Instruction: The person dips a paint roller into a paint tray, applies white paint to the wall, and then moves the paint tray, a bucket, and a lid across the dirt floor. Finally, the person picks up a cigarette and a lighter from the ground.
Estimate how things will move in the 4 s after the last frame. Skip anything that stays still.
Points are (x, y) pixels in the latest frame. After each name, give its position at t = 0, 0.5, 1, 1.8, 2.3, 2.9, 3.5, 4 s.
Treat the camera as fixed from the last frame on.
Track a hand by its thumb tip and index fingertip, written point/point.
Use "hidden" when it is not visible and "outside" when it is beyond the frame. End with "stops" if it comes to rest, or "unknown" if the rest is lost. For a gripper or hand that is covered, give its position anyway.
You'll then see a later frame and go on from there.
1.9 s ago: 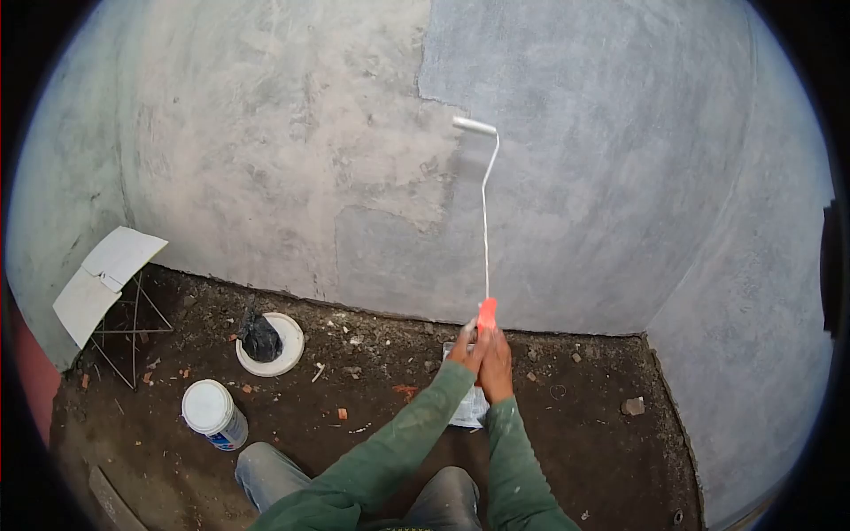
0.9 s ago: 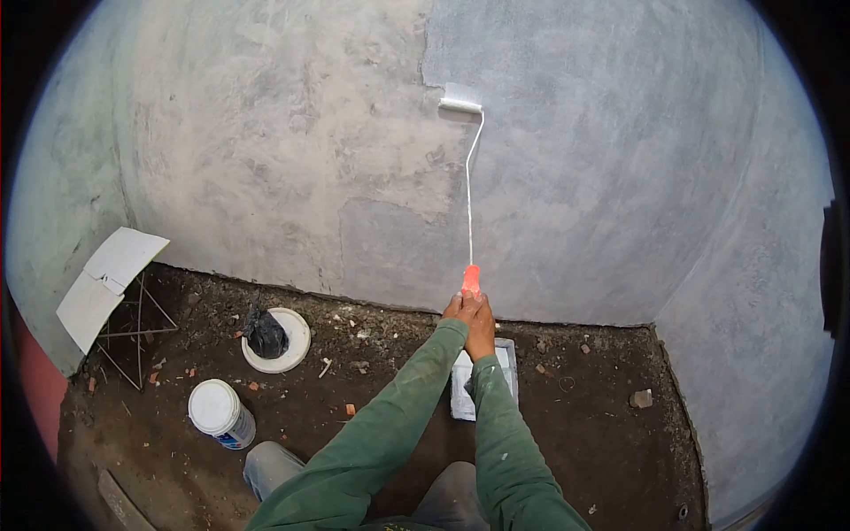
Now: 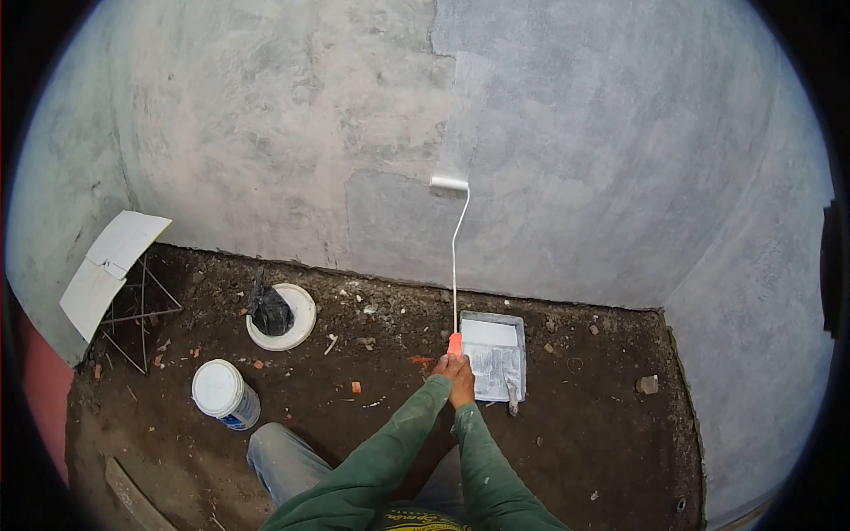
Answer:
paint roller with orange handle: (454, 259) (471, 214) (503, 128) (464, 262) (466, 251) (468, 124) (443, 214) (434, 261)
left hand: (457, 359)/(450, 358) (476, 336)/(469, 329) (515, 230)/(498, 237) (466, 357)/(461, 355) (475, 350)/(468, 347) (474, 227)/(464, 232) (448, 318)/(443, 318) (438, 356)/(436, 354)
right hand: (453, 356)/(455, 360) (471, 329)/(474, 331) (504, 232)/(507, 240) (462, 357)/(465, 360) (467, 353)/(469, 357) (467, 228)/(472, 240) (437, 321)/(444, 324) (428, 358)/(435, 360)

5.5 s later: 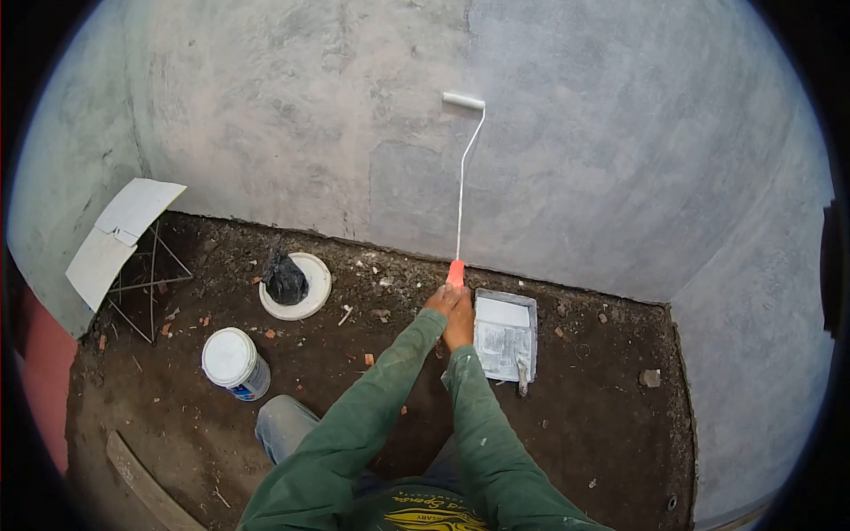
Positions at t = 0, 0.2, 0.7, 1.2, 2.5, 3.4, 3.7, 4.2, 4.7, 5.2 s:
paint roller with orange handle: (461, 186) (456, 207) (447, 242) (489, 127) (443, 242) (493, 124) (468, 190) (448, 242) (495, 188) (523, 132)
left hand: (460, 289)/(453, 287) (454, 307)/(449, 306) (442, 334)/(440, 331) (488, 239)/(478, 239) (443, 331)/(441, 331) (492, 220)/(482, 223) (467, 291)/(458, 285) (439, 333)/(438, 330) (487, 295)/(481, 293) (524, 223)/(509, 229)
right hand: (449, 291)/(455, 294) (445, 310)/(451, 313) (439, 334)/(444, 338) (479, 244)/(482, 247) (438, 335)/(440, 337) (483, 226)/(489, 231) (458, 293)/(462, 294) (440, 335)/(444, 337) (483, 299)/(482, 300) (518, 229)/(520, 238)

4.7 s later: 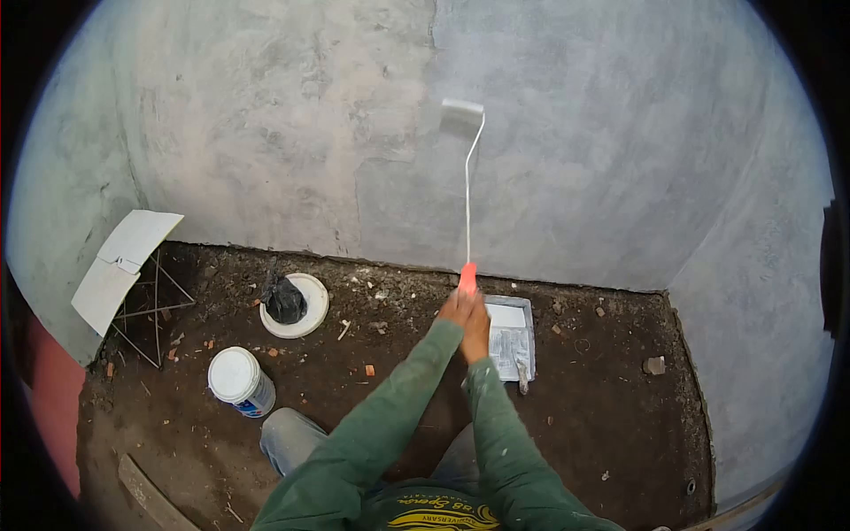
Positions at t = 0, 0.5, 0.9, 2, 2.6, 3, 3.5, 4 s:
paint roller with orange handle: (467, 192) (487, 136) (474, 198) (490, 218) (515, 153) (498, 213) (482, 269) (498, 258)
left hand: (470, 294)/(466, 294) (498, 222)/(486, 230) (482, 289)/(472, 290) (497, 321)/(489, 316) (523, 237)/(510, 245) (506, 301)/(495, 305) (489, 347)/(481, 348) (505, 343)/(497, 344)
right hand: (466, 297)/(466, 299) (490, 228)/(494, 236) (477, 293)/(478, 297) (493, 317)/(491, 317) (516, 243)/(519, 249) (500, 305)/(502, 307) (492, 347)/(490, 352) (510, 343)/(508, 347)

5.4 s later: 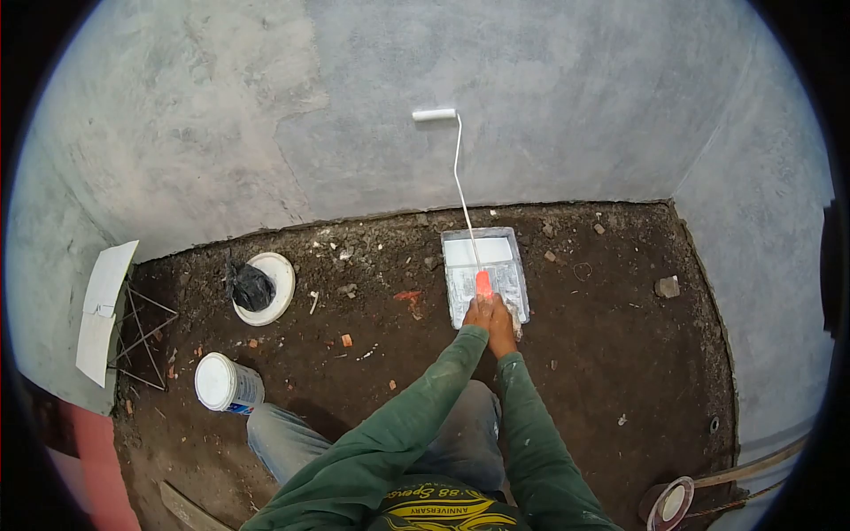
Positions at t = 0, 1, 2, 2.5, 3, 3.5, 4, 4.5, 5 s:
paint roller with orange handle: (464, 203) (502, 43) (400, 21) (382, 84) (395, 168) (408, 165) (416, 121) (419, 217) (503, 345)
left hand: (490, 296)/(482, 296) (542, 146)/(523, 155) (450, 138)/(436, 143) (407, 196)/(405, 200) (415, 279)/(416, 280) (433, 291)/(430, 283) (435, 238)/(434, 239) (444, 309)/(441, 310) (429, 372)/(430, 365)
right hand: (489, 301)/(489, 304) (531, 156)/(535, 160) (436, 147)/(444, 148) (395, 208)/(402, 209) (405, 285)/(409, 287) (412, 294)/(418, 294) (420, 249)/(430, 247) (435, 318)/(442, 318) (512, 405)/(516, 413)

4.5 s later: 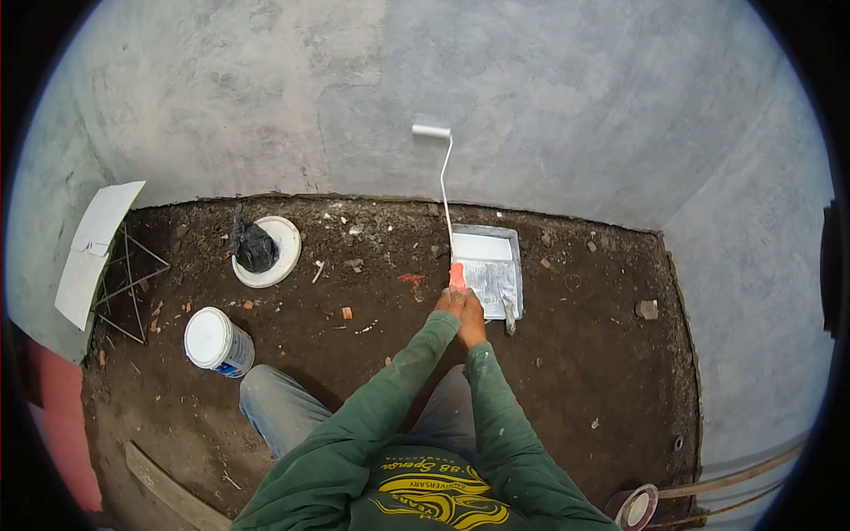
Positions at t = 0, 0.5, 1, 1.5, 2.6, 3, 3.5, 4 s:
paint roller with orange handle: (445, 203) (503, 335) (489, 337) (484, 331) stops
left hand: (463, 289)/(456, 291) (440, 346)/(438, 341) (327, 348)/(328, 340) (239, 381)/(235, 369) (261, 404)/(255, 389) (286, 436)/(280, 420) (318, 481)/(319, 469) (328, 504)/(331, 490)
right hand: (457, 295)/(461, 296) (511, 386)/(513, 396) (497, 408)/(507, 409) (453, 372)/(458, 362) (408, 401)/(410, 372) (410, 401)/(411, 371) (413, 401)/(408, 369) (417, 396)/(410, 369)

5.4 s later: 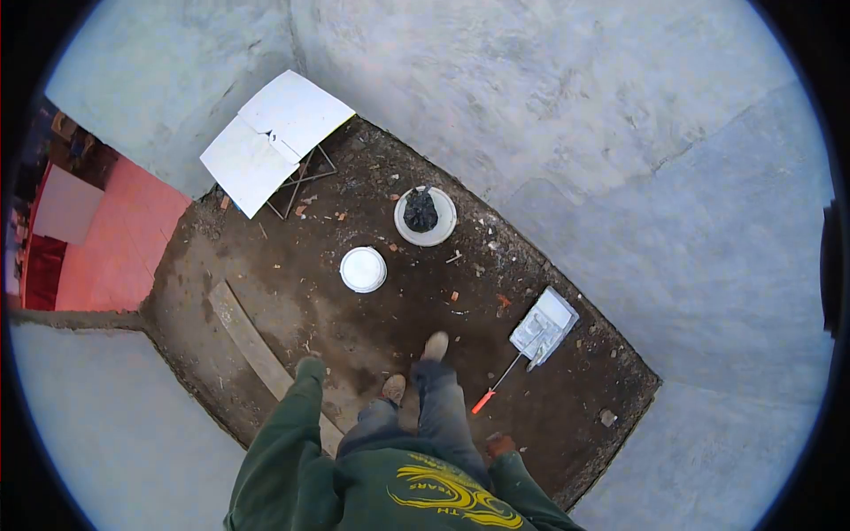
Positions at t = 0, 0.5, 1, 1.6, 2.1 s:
left hand: (321, 363)/(315, 355) (330, 344)/(331, 343) (354, 282)/(354, 284) (356, 255)/(344, 253) (359, 251)/(352, 251)
right hand: (486, 445)/(489, 443) (499, 326)/(498, 324) (466, 253)/(465, 257) (448, 232)/(446, 239) (450, 217)/(454, 223)

